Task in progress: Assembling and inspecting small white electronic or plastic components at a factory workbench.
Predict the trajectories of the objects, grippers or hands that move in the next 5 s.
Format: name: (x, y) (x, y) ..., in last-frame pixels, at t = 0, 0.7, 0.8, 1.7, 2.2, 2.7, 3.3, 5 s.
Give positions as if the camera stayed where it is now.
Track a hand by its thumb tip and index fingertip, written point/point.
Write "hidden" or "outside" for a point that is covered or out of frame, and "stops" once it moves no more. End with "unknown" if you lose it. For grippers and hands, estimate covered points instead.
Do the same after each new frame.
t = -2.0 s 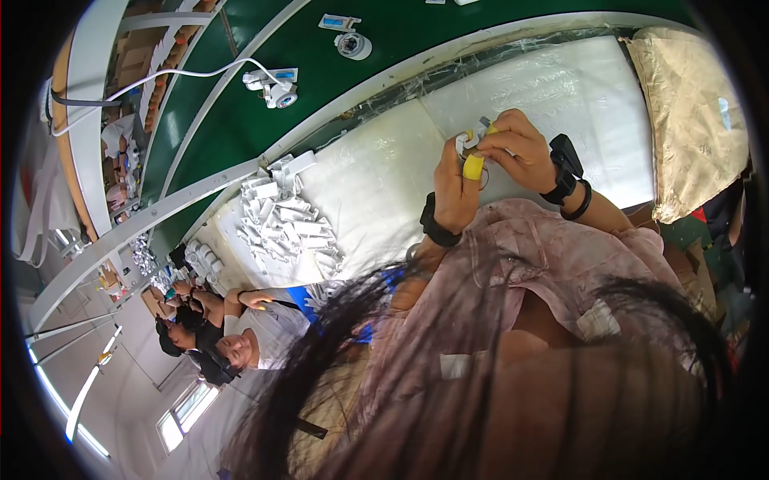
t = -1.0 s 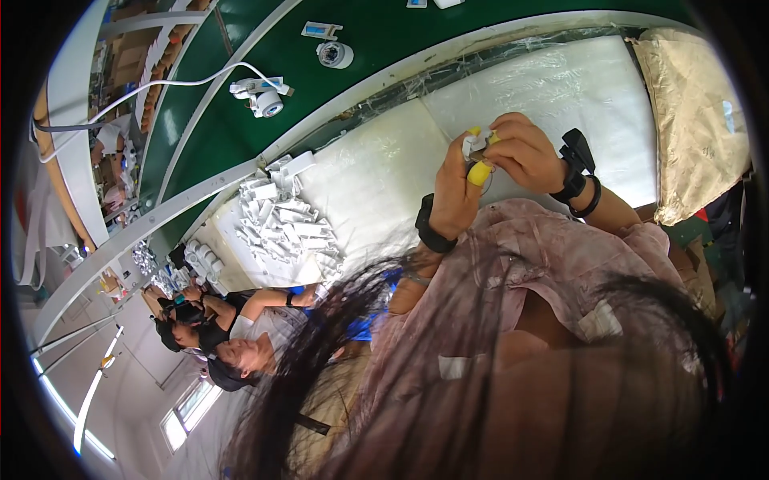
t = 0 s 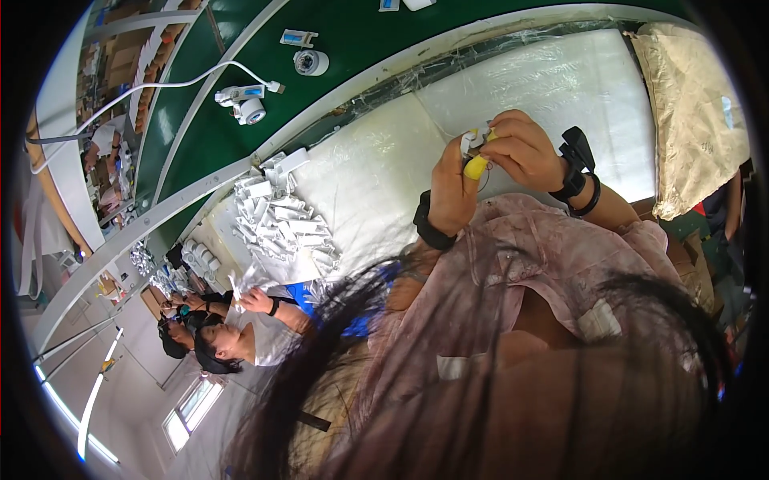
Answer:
white handheld mini fan: (477, 143) (477, 143) (478, 144) (475, 146) (473, 145) (465, 149) (446, 131) (375, 10)
white handheld mini fan: (248, 106) (248, 106) (248, 106) (248, 106) (248, 106) (248, 106) (248, 106) (202, 132)
left hand: (474, 155)/(475, 135) (477, 157)/(475, 136) (478, 159)/(475, 138) (476, 160)/(474, 140) (470, 157)/(475, 145) (468, 162)/(469, 142) (410, 140)/(408, 118) (190, 129)/(191, 126)
right hand: (489, 157)/(489, 148) (490, 159)/(488, 149) (491, 159)/(489, 149) (490, 160)/(488, 153) (485, 158)/(485, 154) (482, 164)/(479, 158) (468, 113)/(465, 108) (484, 49)/(477, 46)

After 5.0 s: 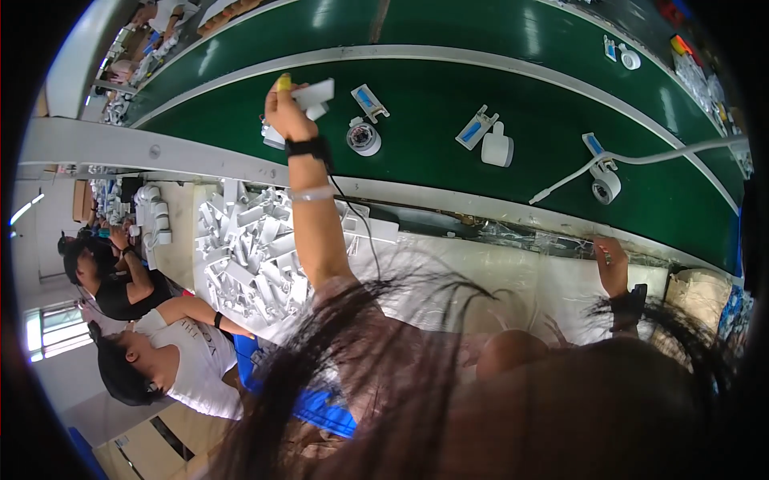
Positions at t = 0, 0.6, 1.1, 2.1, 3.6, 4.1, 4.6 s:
white handheld mini fan: (308, 101) (564, 321) (568, 370) (607, 374) stops
left hand: (286, 80)/(288, 79) (559, 315)/(567, 285) (547, 348)/(552, 325) (571, 355)/(582, 340) (578, 365)/(587, 346) (578, 357)/(581, 348) (579, 351)/(586, 347)
right hand: (599, 248)/(597, 243) (557, 304)/(556, 297) (573, 361)/(564, 360) (592, 356)/(598, 354) (584, 358)/(593, 356) (581, 357)/(590, 355) (586, 356)/(595, 322)

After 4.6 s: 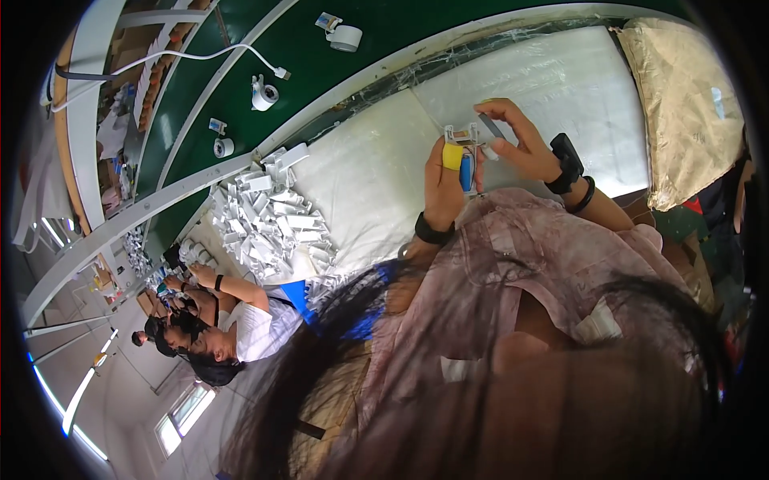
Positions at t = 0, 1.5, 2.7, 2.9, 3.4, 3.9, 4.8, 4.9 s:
white handheld mini fan: (473, 145) (484, 136) (476, 156) (477, 155) (478, 147) (482, 153) (518, 172) (520, 173)
left hand: (455, 145)/(472, 139) (454, 147)/(484, 151) (459, 139)/(495, 157) (462, 137)/(492, 153) (442, 140)/(463, 140) (459, 139)/(475, 135) (510, 150)/(516, 141) (511, 151)/(518, 143)
right hand: (490, 148)/(480, 111) (497, 129)/(475, 80) (464, 122)/(476, 131) (464, 121)/(473, 130) (506, 129)/(494, 102) (511, 134)/(510, 110) (524, 176)/(525, 161) (525, 177)/(526, 161)

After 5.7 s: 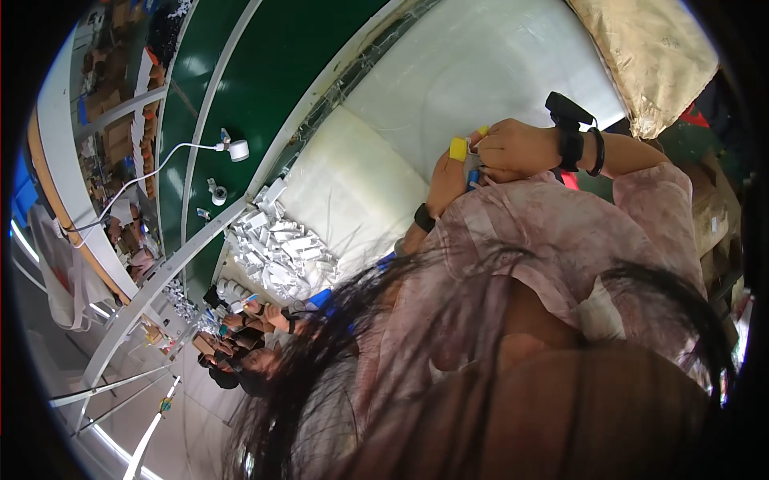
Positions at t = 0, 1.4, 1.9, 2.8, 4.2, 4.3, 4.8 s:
white handheld mini fan: (473, 161) (441, 160) (447, 152) (444, 144) stops
left hand: (464, 145)/(470, 140) (437, 147)/(427, 126) (440, 146)/(450, 132) (448, 158)/(442, 128) (451, 160)/(439, 128) (452, 158)/(439, 127) (443, 147)/(438, 124)
right hand: (486, 168)/(493, 157) (451, 144)/(443, 132) (461, 134)/(455, 126) (459, 148)/(453, 142) stops

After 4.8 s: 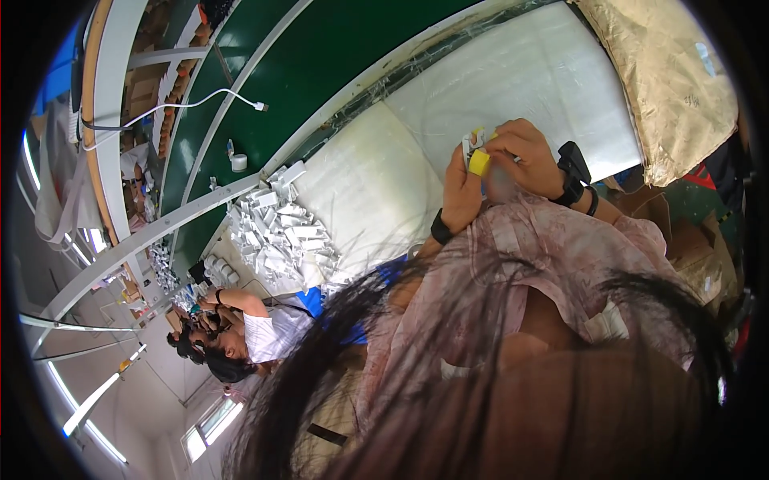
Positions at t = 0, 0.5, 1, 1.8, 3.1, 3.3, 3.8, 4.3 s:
white handheld mini fan: (479, 150) (481, 152) (483, 158) (480, 158) (476, 156) (471, 152) (449, 140) (428, 142)
left hand: (479, 154)/(476, 133) (481, 156)/(483, 141) (477, 157)/(487, 151) (449, 147)/(470, 131) (455, 133)/(487, 137) (444, 121)/(481, 126) (423, 118)/(437, 109) (412, 132)/(405, 119)
right hand: (494, 155)/(491, 147) (496, 158)/(493, 152) (494, 163)/(494, 157) (519, 150)/(485, 128) (468, 133)/(476, 129) (462, 129)/(471, 126) (477, 107)/(460, 91) (459, 177)/(447, 140)

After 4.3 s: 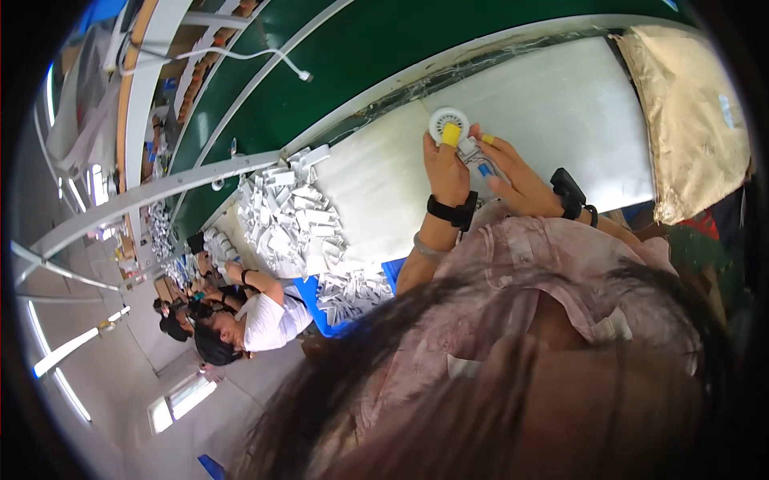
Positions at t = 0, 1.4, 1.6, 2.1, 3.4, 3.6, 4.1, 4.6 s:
white handheld mini fan: (464, 144) (363, 220) (363, 217) (371, 194) (409, 131) (409, 131) (411, 131) (419, 123)
white plastic handle cover: hidden (320, 154) (325, 152) (413, 149) (443, 147) (446, 147) stops
left hand: (450, 133)/(444, 119) (346, 223)/(347, 209) (344, 220)/(346, 208) (351, 196)/(357, 183) (416, 137)/(381, 122) (413, 138)/(382, 120) (414, 133)/(391, 117) (421, 124)/(412, 109)
right hand: (489, 182)/(482, 146) (334, 149)/(325, 141) (336, 143)/(330, 141) (413, 136)/(410, 152) (446, 165)/(446, 135) (450, 155)/(447, 159) (451, 157)/(447, 162) (459, 142)/(447, 154)

